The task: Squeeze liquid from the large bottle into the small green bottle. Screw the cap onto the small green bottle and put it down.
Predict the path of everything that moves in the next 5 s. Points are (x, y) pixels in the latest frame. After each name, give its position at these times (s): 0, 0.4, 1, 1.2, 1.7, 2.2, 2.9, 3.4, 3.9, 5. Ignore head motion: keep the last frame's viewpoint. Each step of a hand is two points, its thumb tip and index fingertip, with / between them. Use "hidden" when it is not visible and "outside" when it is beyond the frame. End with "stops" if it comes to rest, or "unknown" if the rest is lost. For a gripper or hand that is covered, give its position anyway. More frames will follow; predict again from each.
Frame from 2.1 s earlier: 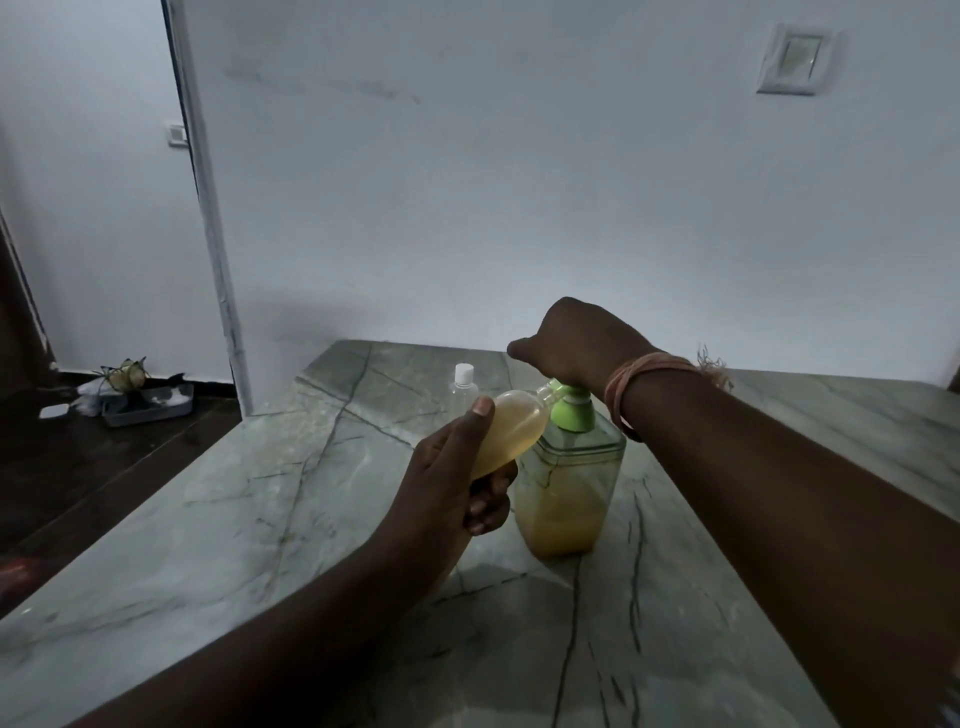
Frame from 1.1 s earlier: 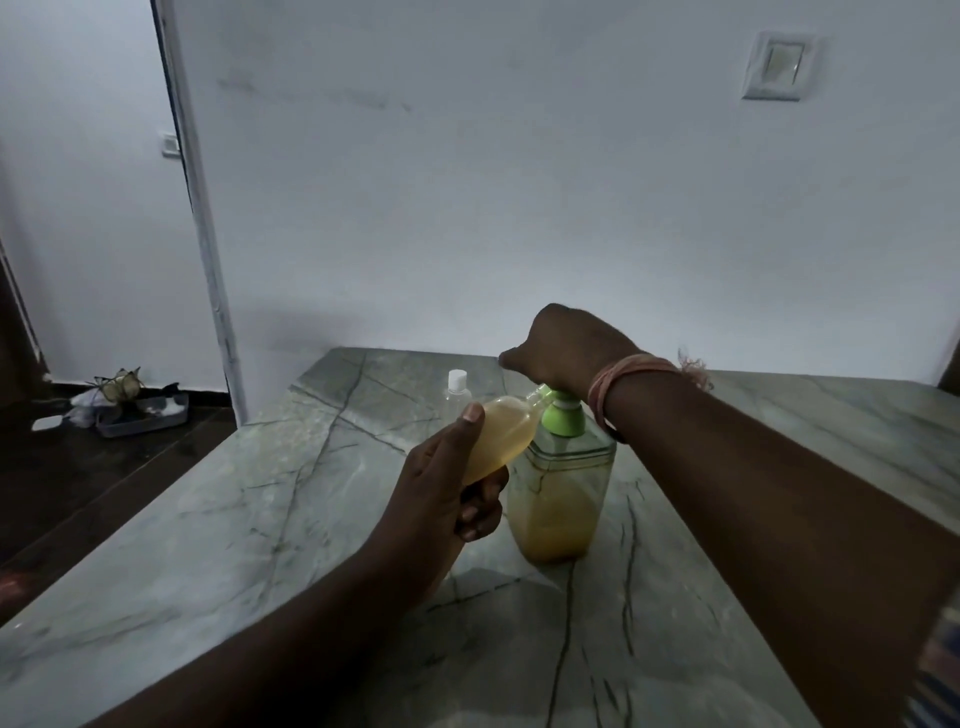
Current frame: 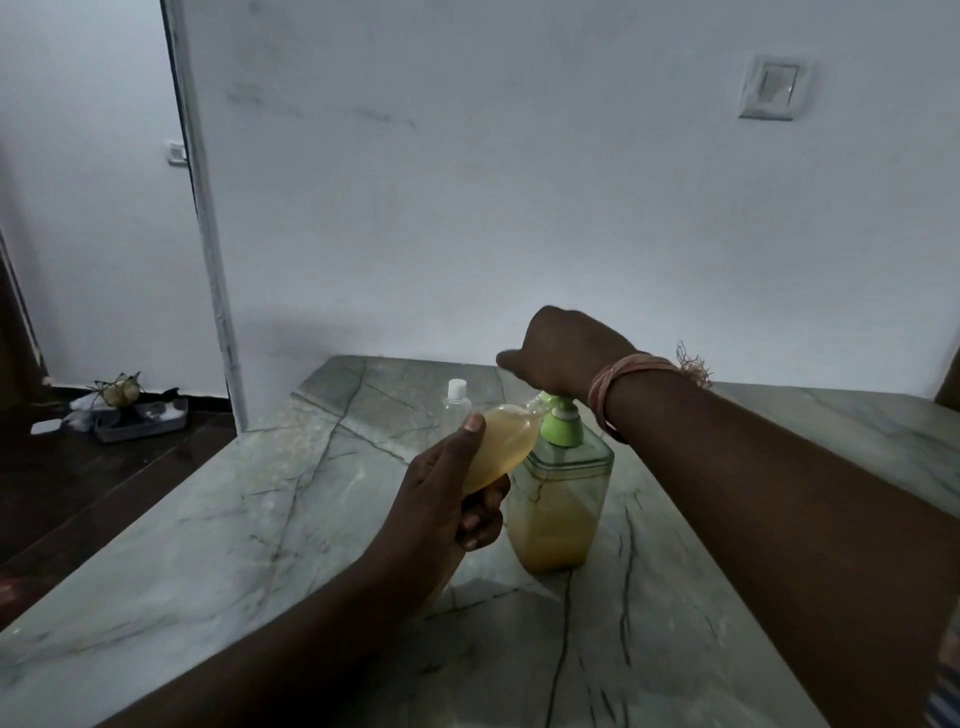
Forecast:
small oval bottle (green-capped): (498, 446) (498, 447) (499, 447) (499, 448) (499, 447) (501, 451) (499, 450) (503, 455) (407, 401) (397, 398)
green screw cap: hidden hidden hidden hidden hidden hidden hidden hidden (427, 521) (398, 305)
left hand: (477, 423)/(513, 431) (478, 423)/(511, 432) (480, 424)/(515, 435) (480, 424)/(510, 434) (479, 425)/(514, 437) (485, 429)/(518, 441) (484, 433)/(519, 444) (483, 432)/(528, 444) (387, 393)/(422, 382) (390, 391)/(398, 378)
right hand: (503, 354)/(535, 365) (507, 362)/(536, 370) (507, 355)/(539, 369) (508, 362)/(541, 374) (506, 359)/(537, 371) (515, 364)/(539, 376) (512, 360)/(540, 373) (523, 308)/(561, 346) (455, 287)/(468, 330) (405, 316)/(381, 287)

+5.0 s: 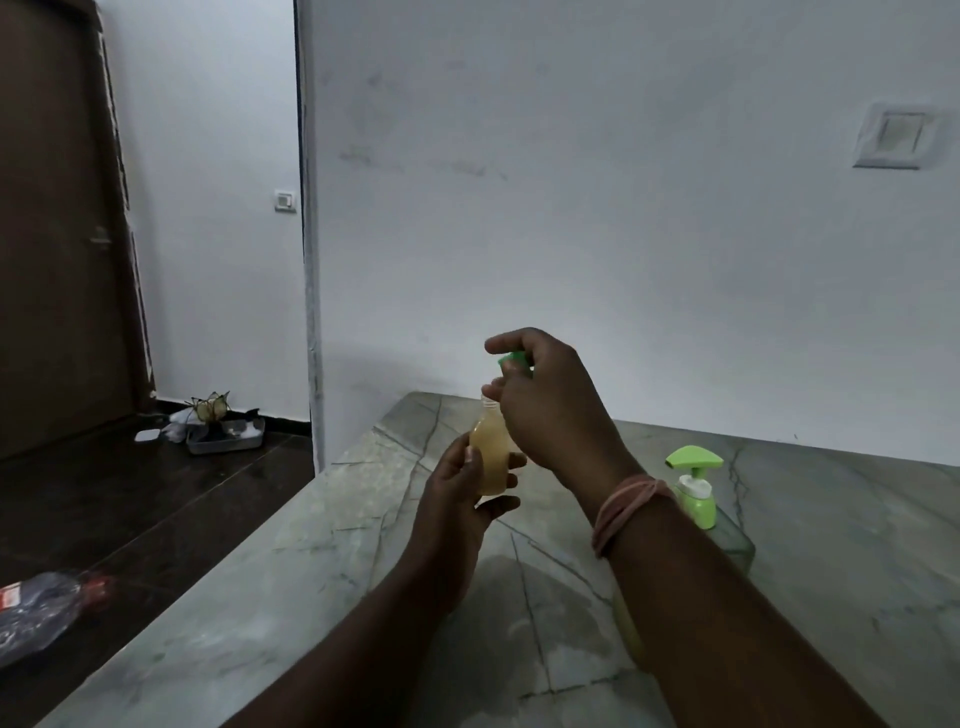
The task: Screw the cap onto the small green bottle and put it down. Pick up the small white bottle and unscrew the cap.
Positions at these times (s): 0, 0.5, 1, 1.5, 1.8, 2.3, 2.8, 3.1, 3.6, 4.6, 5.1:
small oval bottle (green-capped): (489, 449) (499, 446) (509, 458) (504, 459) (495, 456) (492, 459) (482, 452) (481, 452) (468, 455) (486, 465) (486, 465)
green screw cap: (513, 362) (505, 383) (517, 417) (515, 412) (501, 405) (498, 414) (507, 396) (511, 404) (471, 414) (490, 430) (490, 430)
small clear bottle (white-capped): (544, 469) (544, 469) (544, 469) (544, 469) (544, 469) (544, 469) (544, 469) (544, 469) (544, 469) (536, 456) (532, 449)
left hand: (485, 441)/(490, 428) (491, 448)/(501, 428) (500, 452)/(513, 436) (490, 451)/(508, 442) (481, 448)/(502, 441) (479, 446)/(520, 460) (485, 452)/(506, 440) (486, 464)/(502, 437) (448, 470)/(472, 463) (452, 460)/(461, 441) (476, 467)/(490, 448)
right hand: (510, 369)/(487, 339) (514, 378)/(498, 356) (485, 385)/(540, 409) (508, 396)/(514, 405) (513, 397)/(474, 378) (491, 390)/(487, 402) (483, 399)/(499, 420) (491, 399)/(505, 410) (464, 450)/(478, 446) (495, 444)/(522, 432) (512, 445)/(542, 428)

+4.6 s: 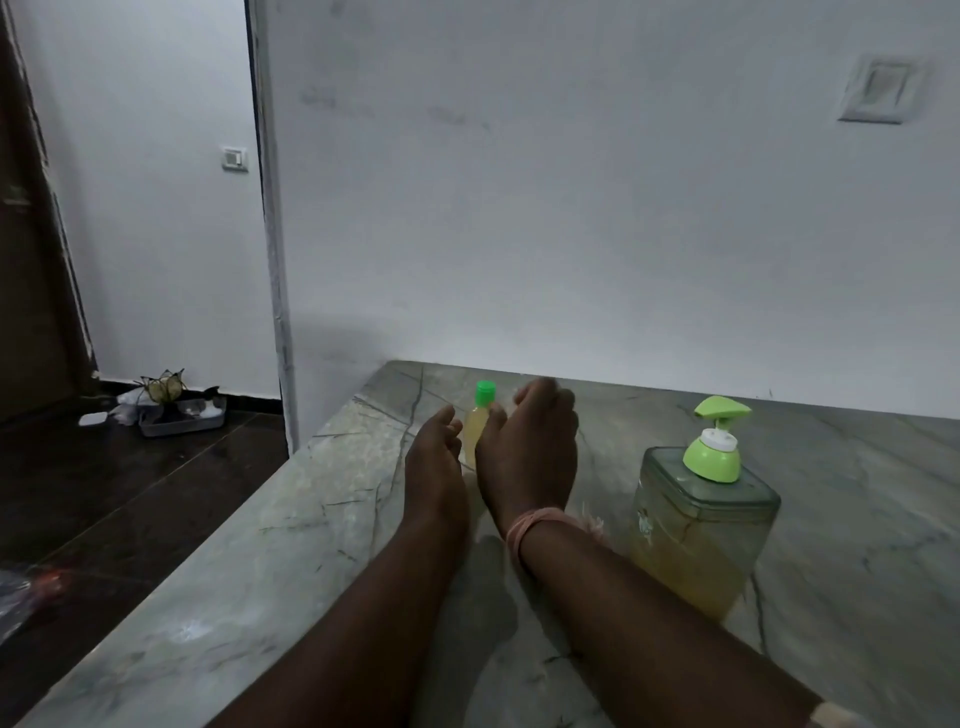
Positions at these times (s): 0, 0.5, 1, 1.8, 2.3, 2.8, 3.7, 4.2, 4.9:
small clear bottle (white-capped): (540, 415) (536, 410) (524, 418) (504, 451) (504, 454) (506, 458) (488, 426) (500, 417) (598, 452)
white screw cap: (546, 391) (546, 387) (526, 387) (530, 412) (532, 427) (538, 431) hidden hidden hidden
left hand: (450, 424)/(458, 405) (478, 431)/(490, 410) (481, 392)/(553, 412) (470, 421)/(492, 477) (466, 428)/(493, 486) (476, 438)/(491, 483) (451, 399)/(495, 444) (483, 397)/(504, 431) (592, 442)/(599, 457)
right hand: (495, 407)/(524, 393) (514, 406)/(544, 388) (499, 394)/(522, 392) (530, 410)/(536, 389) (537, 420)/(538, 397) (546, 434)/(543, 382) (538, 468)/(535, 458) (541, 460)/(540, 430) (678, 349)/(652, 403)

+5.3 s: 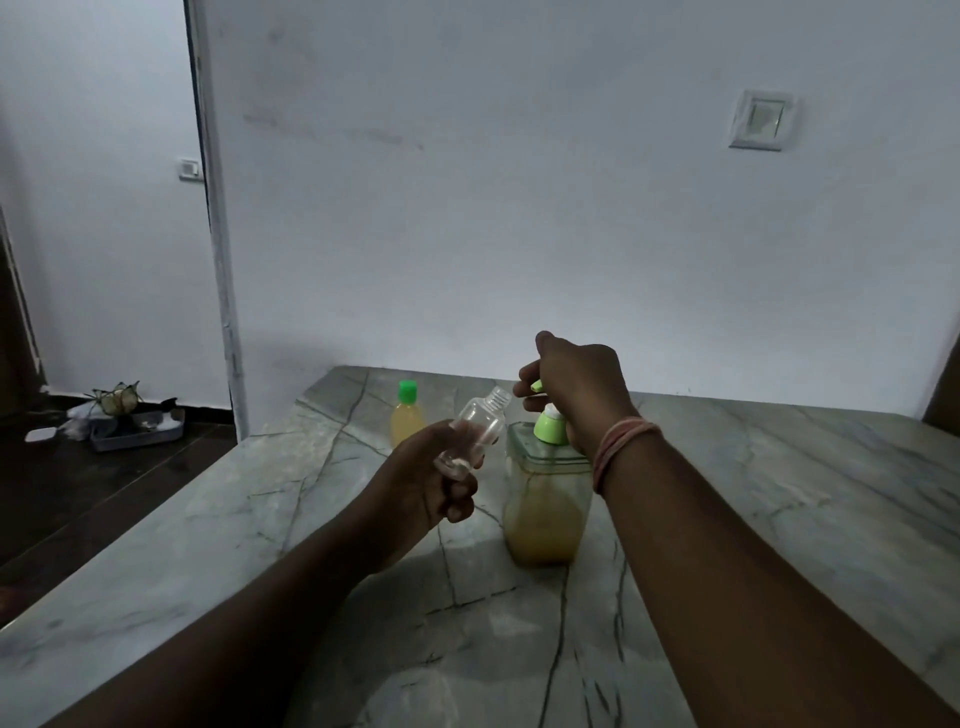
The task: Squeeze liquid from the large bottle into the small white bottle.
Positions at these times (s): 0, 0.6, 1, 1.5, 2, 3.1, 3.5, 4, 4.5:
small clear bottle (white-capped): (471, 434) (489, 431) stops
left hand: (465, 428)/(493, 437) (485, 429)/(505, 429) (463, 408)/(503, 435) (462, 414)/(510, 420) stops
right hand: (540, 350)/(523, 376) (517, 343)/(513, 384) (525, 370)/(527, 393) (524, 362)/(521, 392) (515, 353)/(521, 377) (518, 342)/(519, 377) (523, 340)/(519, 369) (513, 341)/(521, 379) (514, 349)/(521, 380)

